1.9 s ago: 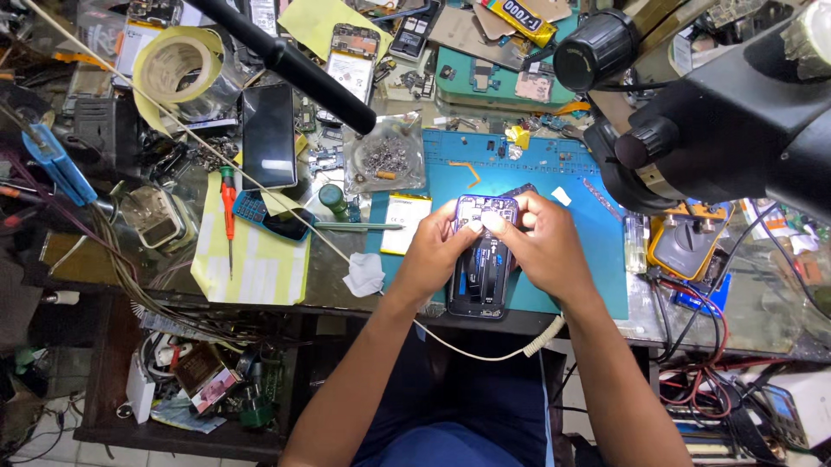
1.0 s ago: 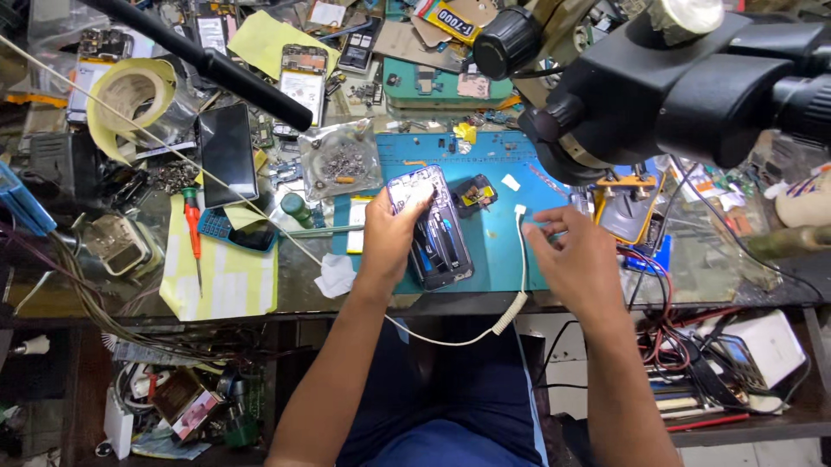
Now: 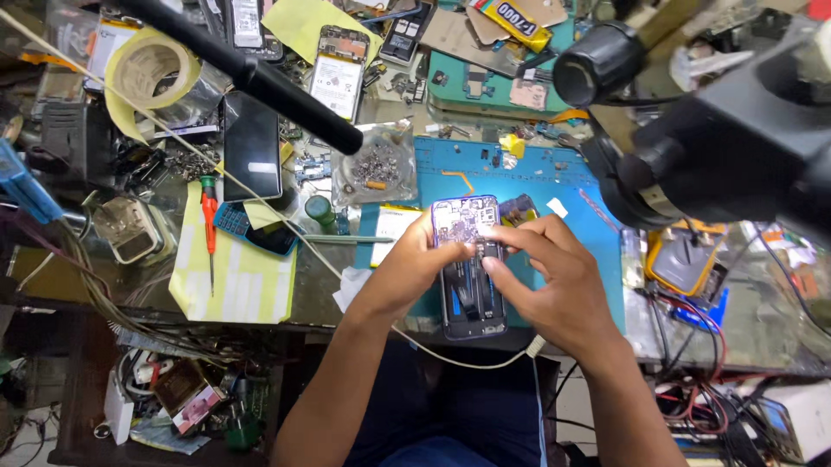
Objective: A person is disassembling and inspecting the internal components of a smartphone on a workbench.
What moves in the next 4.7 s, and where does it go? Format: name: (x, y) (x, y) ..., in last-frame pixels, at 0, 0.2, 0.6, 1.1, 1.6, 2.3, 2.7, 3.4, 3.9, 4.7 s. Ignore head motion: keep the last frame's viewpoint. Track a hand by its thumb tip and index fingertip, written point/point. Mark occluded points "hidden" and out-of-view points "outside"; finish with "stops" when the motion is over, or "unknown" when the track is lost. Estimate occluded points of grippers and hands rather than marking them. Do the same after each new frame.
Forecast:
opened blue smartphone: (469, 267) (458, 254) (454, 252) (451, 240) (448, 243) (451, 250) (444, 233) (463, 261) (462, 276) (463, 279)
white charging cable: (483, 367) (478, 357) (472, 351) stops
left hand: (473, 245)/(474, 208) (459, 243)/(458, 196) (452, 235)/(452, 186) (462, 230)/(450, 174) (458, 233)/(443, 177) (457, 235)/(445, 180) (457, 231)/(445, 179) (472, 240)/(475, 227) (482, 257)/(479, 245) (481, 256)/(480, 245)
right hand: (491, 262)/(484, 229) (477, 242)/(471, 218) (472, 241)/(473, 239) (479, 253)/(504, 243) (477, 271)/(492, 263) (479, 292)/(492, 282) (477, 263)/(499, 266) (485, 260)/(494, 228) (485, 273)/(494, 244) (485, 276)/(492, 247)

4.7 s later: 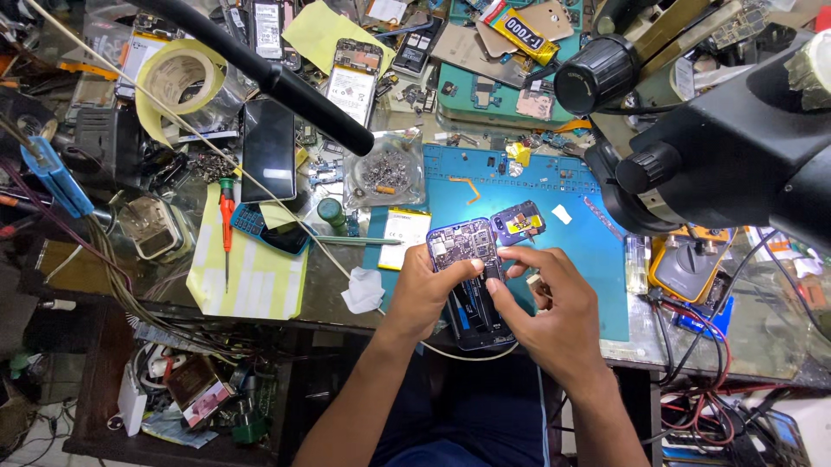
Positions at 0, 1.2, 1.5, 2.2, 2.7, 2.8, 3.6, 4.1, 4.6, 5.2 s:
opened blue smartphone: (470, 284) (466, 290) (465, 290) (469, 288) (442, 270) (433, 276) (434, 275) (448, 288) (429, 269) (432, 267)
white charging cable: (475, 359) (471, 362) (470, 362) (441, 366) (468, 383) (483, 417) (461, 420) (449, 390) (446, 399) (441, 393)
left hand: (489, 261)/(487, 251) (473, 251)/(481, 244) (473, 251)/(481, 244) (472, 239)/(475, 248) (425, 226)/(437, 222) (404, 225)/(428, 221) (402, 229)/(438, 222) (425, 255)/(439, 228) (394, 236)/(413, 226) (399, 233)/(417, 234)
right hand: (492, 282)/(499, 253) (488, 287)/(493, 258) (486, 286)/(491, 258) (531, 255)/(534, 241) (560, 306)/(543, 243) (539, 346)/(530, 274) (507, 368)/(512, 324) (483, 327)/(490, 316) (505, 336)/(538, 278) (485, 346)/(496, 329)

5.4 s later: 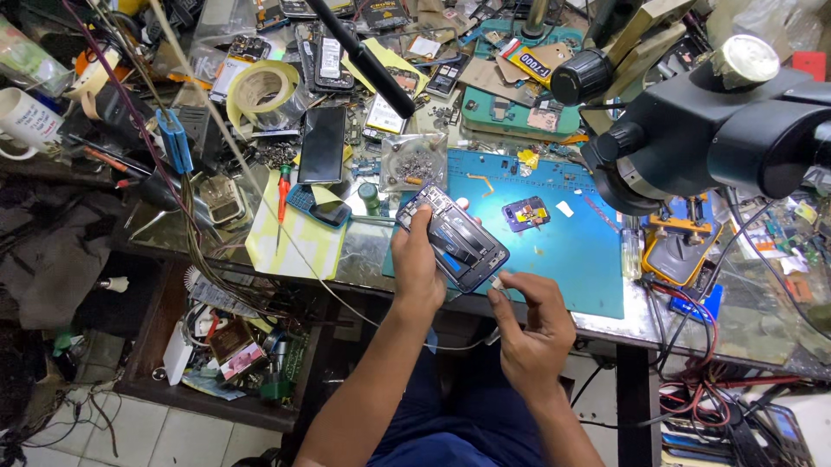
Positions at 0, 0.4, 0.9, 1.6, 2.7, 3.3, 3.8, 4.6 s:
opened blue smartphone: (453, 237) (453, 236) (454, 240) (454, 246) (437, 248) (472, 244) (507, 245) (496, 248)
white charging cable: (460, 348) (459, 349) (460, 340) (461, 341) (460, 345) (473, 329) stops
left hand: (429, 207)/(441, 208) (423, 204)/(443, 200) (424, 206)/(443, 205) (440, 218)/(466, 214) (414, 218)/(437, 213) (461, 206)/(456, 204) (501, 217)/(489, 204) (487, 216)/(472, 205)
right hand: (495, 293)/(505, 277) (499, 289)/(506, 273) (497, 291)/(507, 277) (486, 296)/(501, 286) (543, 256)/(557, 258) (558, 251)/(565, 221) (513, 288)/(540, 245) (497, 294)/(527, 246)

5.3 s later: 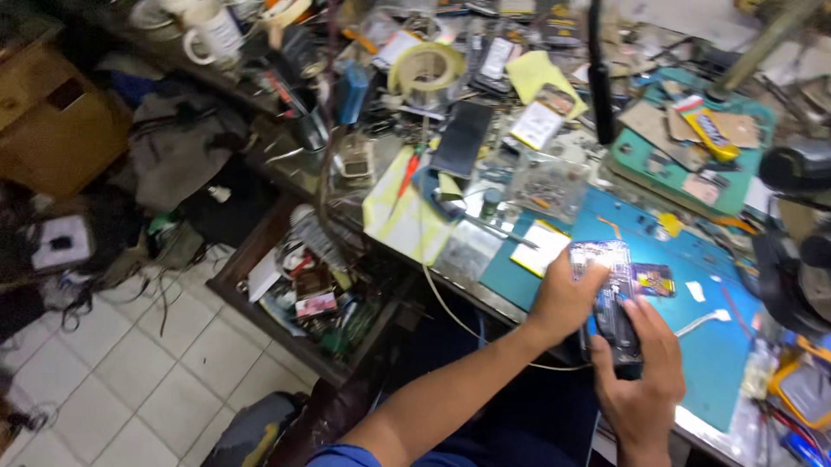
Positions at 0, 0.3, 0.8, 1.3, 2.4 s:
opened blue smartphone: (608, 302) (606, 305) (618, 311) (635, 265) (533, 239)
left hand: (600, 265)/(598, 256) (600, 267)/(601, 258) (614, 273)/(618, 263) (662, 218)/(655, 219) (539, 126)/(528, 150)
right hand: (599, 336)/(627, 304) (597, 337)/(626, 306) (616, 344)/(645, 310) (651, 269)/(676, 243) (560, 228)/(553, 194)

